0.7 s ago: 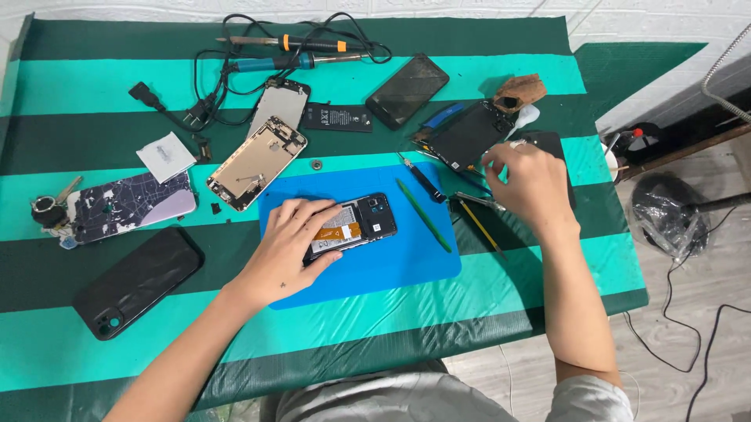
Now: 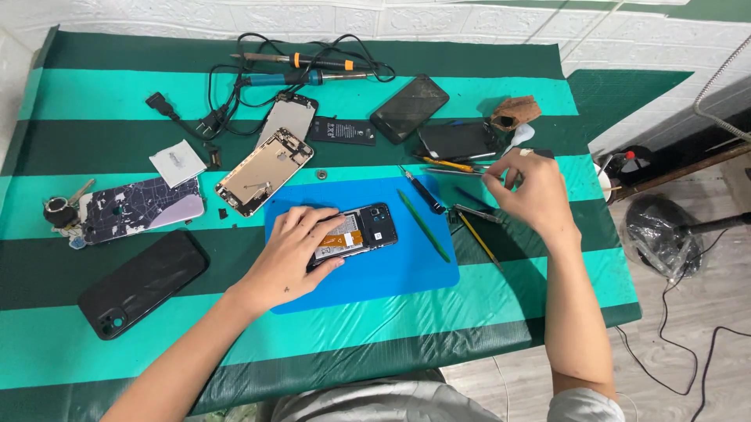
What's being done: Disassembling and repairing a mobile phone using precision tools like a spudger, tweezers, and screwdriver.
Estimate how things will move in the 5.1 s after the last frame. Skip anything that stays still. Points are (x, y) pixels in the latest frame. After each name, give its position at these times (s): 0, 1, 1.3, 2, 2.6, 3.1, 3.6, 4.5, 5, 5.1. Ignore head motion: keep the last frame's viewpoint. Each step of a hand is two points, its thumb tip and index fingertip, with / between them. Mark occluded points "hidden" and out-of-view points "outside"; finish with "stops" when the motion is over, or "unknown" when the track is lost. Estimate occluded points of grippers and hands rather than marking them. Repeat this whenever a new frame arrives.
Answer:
metal tweezers: (460, 171) (502, 153) (430, 197) (413, 216) (435, 204) (434, 207) (432, 204) (433, 202) (444, 196) (446, 193)
black plastic motherboard cover: (377, 225) (377, 225) (377, 225) (377, 225) (377, 225) (377, 225) (377, 225) (363, 234) (333, 214) (309, 205)
left hand: (336, 259)/(344, 222) (338, 257)/(344, 220) (337, 258)/(343, 220) (337, 257)/(344, 220) (339, 258)/(344, 219) (337, 257)/(343, 218) (338, 258)/(342, 218) (358, 260)/(363, 221) (342, 242)/(324, 193) (324, 231)/(301, 185)
right hand: (489, 179)/(490, 176) (483, 162)/(485, 158) (420, 204)/(413, 191) (406, 221)/(400, 215) (411, 222)/(417, 208) (411, 225)/(417, 209) (412, 218)/(421, 205) (415, 213)/(427, 200) (423, 204)/(436, 193) (425, 199)/(436, 191)

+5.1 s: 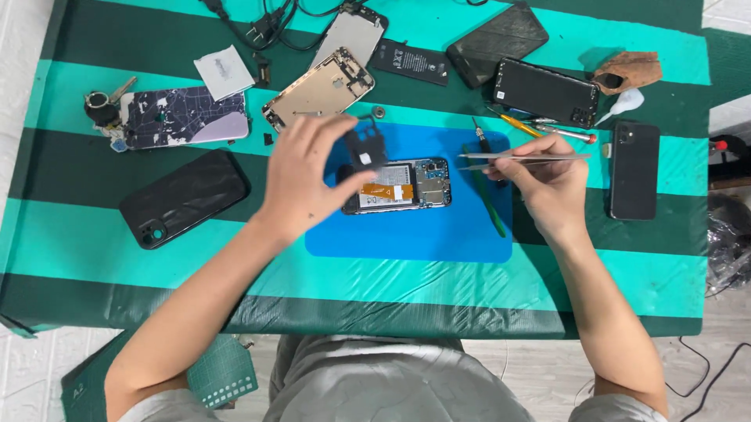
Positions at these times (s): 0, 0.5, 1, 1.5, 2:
metal tweezers: (523, 159) (525, 159) (524, 158) (520, 165) (484, 196)
black plastic motherboard cover: (365, 147) (310, 179) (310, 175) stops
left hand: (376, 178)/(360, 121) (315, 208)/(319, 155) (379, 223)/(384, 167) (392, 209)/(405, 171) (396, 216)/(401, 190)
right hand: (496, 162)/(512, 155) (509, 154)/(514, 152) (493, 165)/(504, 152) (490, 170)/(499, 159) (453, 206)/(464, 195)

